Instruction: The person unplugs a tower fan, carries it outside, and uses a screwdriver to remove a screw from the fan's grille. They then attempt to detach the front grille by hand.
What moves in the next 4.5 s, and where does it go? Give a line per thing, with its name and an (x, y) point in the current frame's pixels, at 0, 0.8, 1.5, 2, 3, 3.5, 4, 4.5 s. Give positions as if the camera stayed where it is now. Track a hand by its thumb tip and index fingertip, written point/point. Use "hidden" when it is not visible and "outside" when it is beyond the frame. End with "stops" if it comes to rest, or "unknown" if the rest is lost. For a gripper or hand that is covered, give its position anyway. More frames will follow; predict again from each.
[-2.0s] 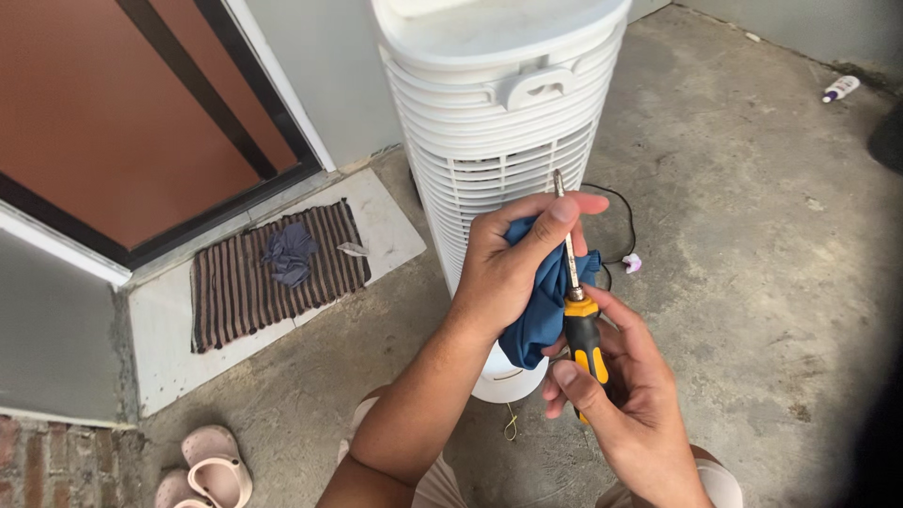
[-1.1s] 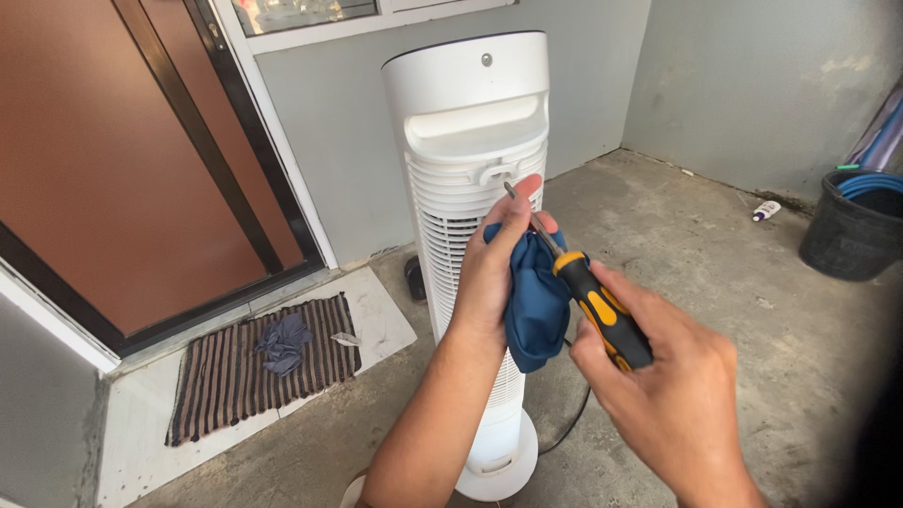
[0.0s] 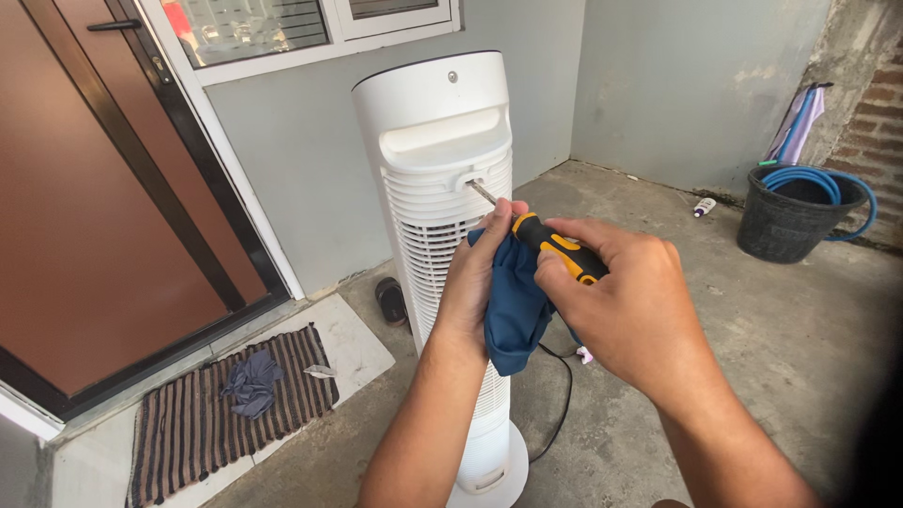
blue cloth: (515, 303) (526, 317) (545, 348) (550, 339) (555, 349) stops
left hand: (498, 207)/(520, 211) (522, 221)/(557, 222) (534, 244)/(590, 251) (554, 247)/(588, 229) (557, 246)/(605, 250) (556, 246)/(598, 250) (564, 253)/(613, 254) (560, 251)/(606, 262)
right hand: (550, 259)/(550, 223) (542, 282)/(579, 194) (570, 297)/(588, 244) (582, 284)/(624, 242) (590, 288)/(621, 250) (585, 301)/(629, 253) (590, 300)/(618, 260) (599, 306)/(605, 266)

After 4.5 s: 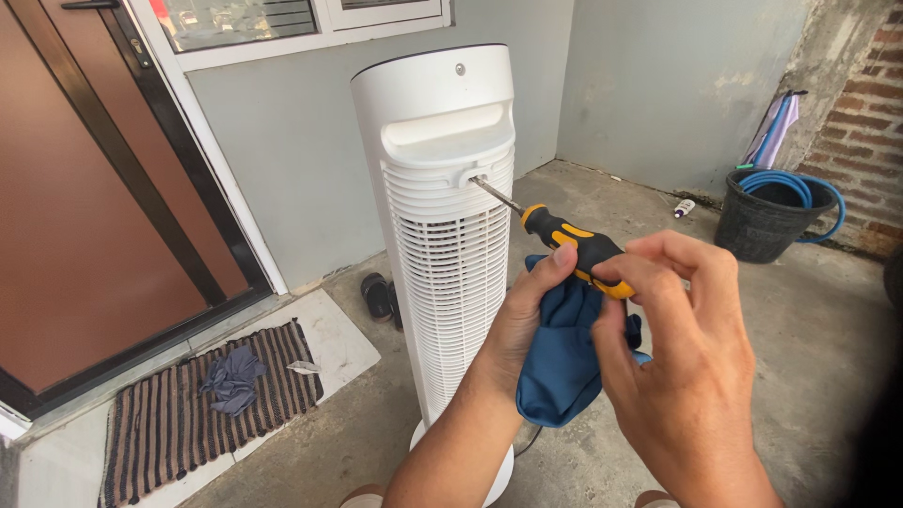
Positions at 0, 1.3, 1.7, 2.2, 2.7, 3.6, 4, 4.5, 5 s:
blue cloth: (562, 349) (564, 353) (567, 354) (566, 356) (565, 361) (570, 361) stops
left hand: (563, 247)/(606, 258) (566, 251)/(604, 243) (569, 255)/(611, 241) (569, 253)/(605, 250) (564, 257)/(610, 252) (570, 263)/(607, 241) (558, 245)/(612, 261) (567, 259)/(606, 247) (558, 253)/(608, 274)
right hand: (603, 301)/(611, 262) (588, 297)/(638, 245) (595, 295)/(626, 247) (596, 300)/(628, 254) (597, 295)/(634, 251) (597, 293)/(634, 249) (601, 309)/(616, 260) (595, 296)/(634, 255) (599, 310)/(610, 274)

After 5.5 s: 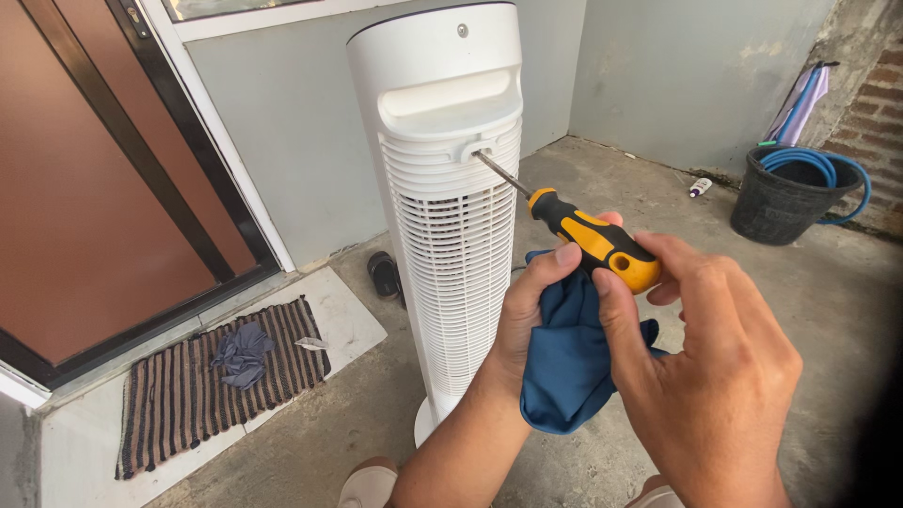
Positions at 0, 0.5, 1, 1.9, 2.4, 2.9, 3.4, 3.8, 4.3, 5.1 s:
blue cloth: (570, 353) (570, 352) (564, 351) (560, 355) (564, 351) (561, 358) (554, 355) (553, 351) stops
left hand: (567, 249)/(611, 223) (575, 233)/(615, 258) (562, 242)/(614, 226) (563, 245)/(612, 235) (572, 244)/(609, 224) (569, 239)/(616, 250) (557, 257)/(603, 214) (553, 241)/(611, 240) (558, 244)/(593, 222) (554, 241)/(596, 232)
right hand: (600, 282)/(647, 236) (602, 297)/(624, 248) (590, 278)/(626, 237) (586, 289)/(621, 247) (579, 283)/(637, 231) (588, 287)/(605, 247) (579, 277)/(630, 233) (587, 284)/(617, 231) (571, 292)/(633, 229) (575, 296)/(616, 241)

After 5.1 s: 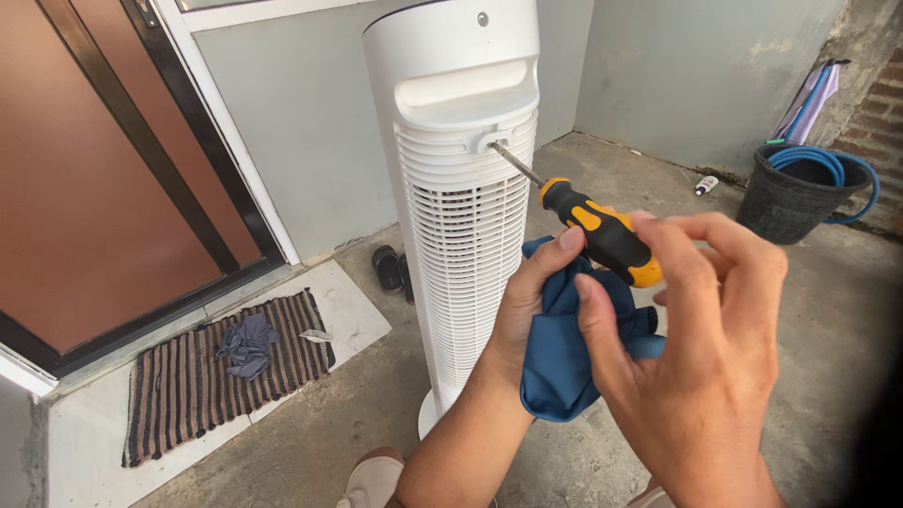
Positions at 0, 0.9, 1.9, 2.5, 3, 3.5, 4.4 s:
left hand: (571, 231)/(612, 223) (575, 236)/(623, 236) (573, 233)/(605, 210) (576, 217)/(613, 235) (569, 226)/(615, 195) (577, 228)/(610, 218) (568, 230)/(601, 200)
right hand: (593, 284)/(638, 229) (596, 289)/(651, 238) (587, 285)/(654, 228) (598, 280)/(612, 236) (592, 269)/(637, 218) (590, 283)/(657, 218) (590, 282)/(651, 222)

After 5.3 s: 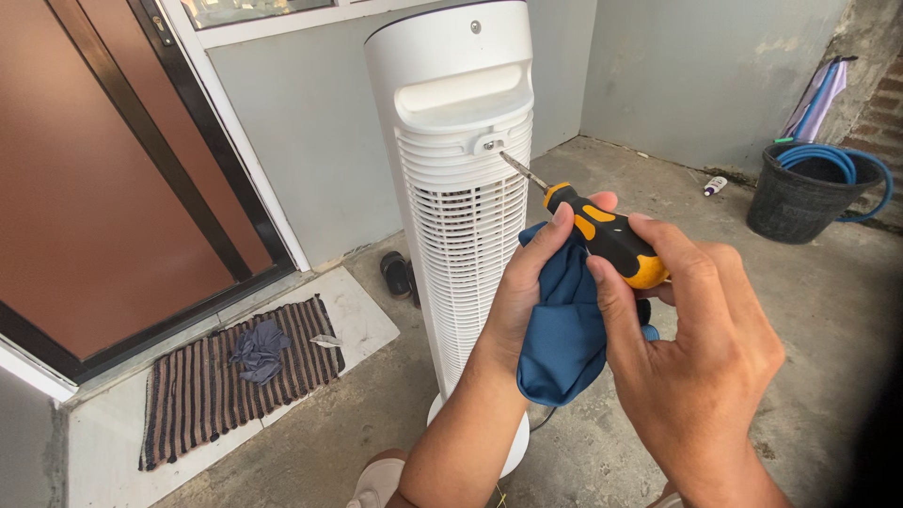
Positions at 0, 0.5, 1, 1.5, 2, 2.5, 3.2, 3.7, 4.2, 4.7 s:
blue cloth: (563, 325) (558, 320) (555, 316) (554, 312) (561, 299) (563, 302) (553, 317) (554, 313) stops
left hand: (560, 208)/(606, 203) (552, 206)/(597, 199) (550, 204)/(593, 199) (549, 198)/(591, 208) (556, 191)/(597, 205) (561, 199)/(600, 221) (559, 218)/(585, 203) (557, 212)/(588, 220) (559, 219)/(586, 186) (562, 211)/(582, 230)
right hand: (592, 261)/(640, 216) (584, 255)/(631, 210) (585, 259)/(630, 216) (583, 254)/(636, 224) (597, 243)/(649, 220) (595, 242)/(642, 226) (575, 266)/(633, 219) (586, 271)/(606, 221) (578, 252)/(620, 211) (592, 267)/(611, 214)

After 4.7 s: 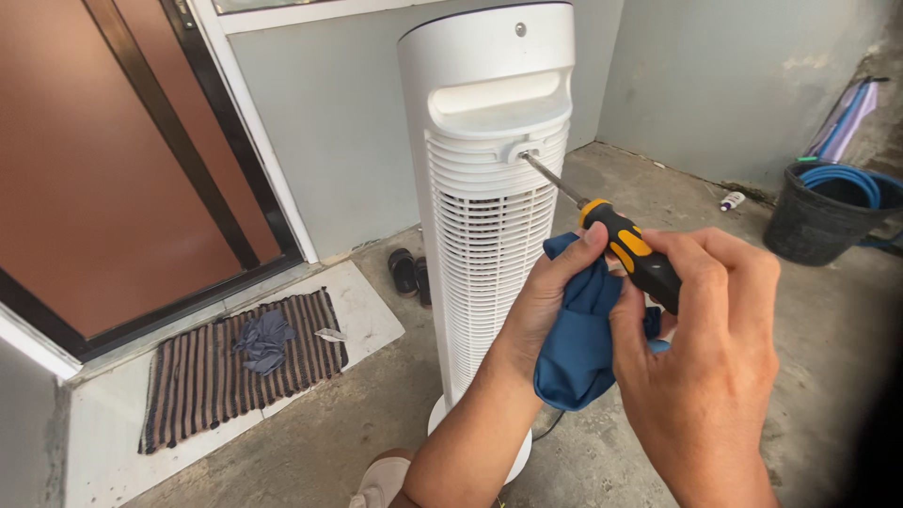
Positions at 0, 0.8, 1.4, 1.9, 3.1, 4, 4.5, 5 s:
black and yellow screwdriver: (604, 220) (599, 221) (603, 217) (599, 217) (606, 235) (656, 356) (688, 386) (753, 391)
blue cloth: (581, 329) (573, 334) (571, 329) (561, 280) (555, 263) (613, 340) (666, 372) (719, 369)
small silver screw: (525, 155) (536, 158) (542, 160) (537, 160) (540, 157) (614, 228) (707, 273) (749, 294)
left hand: (598, 228)/(617, 249) (574, 233)/(602, 205) (584, 228)/(592, 186) (527, 182)/(557, 164) (520, 169)/(537, 166) (626, 249)/(630, 239) (708, 291)/(710, 284) (750, 302)/(750, 301)
right hand: (629, 290)/(658, 237) (617, 280)/(657, 238) (604, 269)/(678, 221) (623, 282)/(639, 236) (637, 305)/(638, 278) (640, 398)/(677, 371) (673, 408)/(672, 368) (748, 403)/(731, 382)

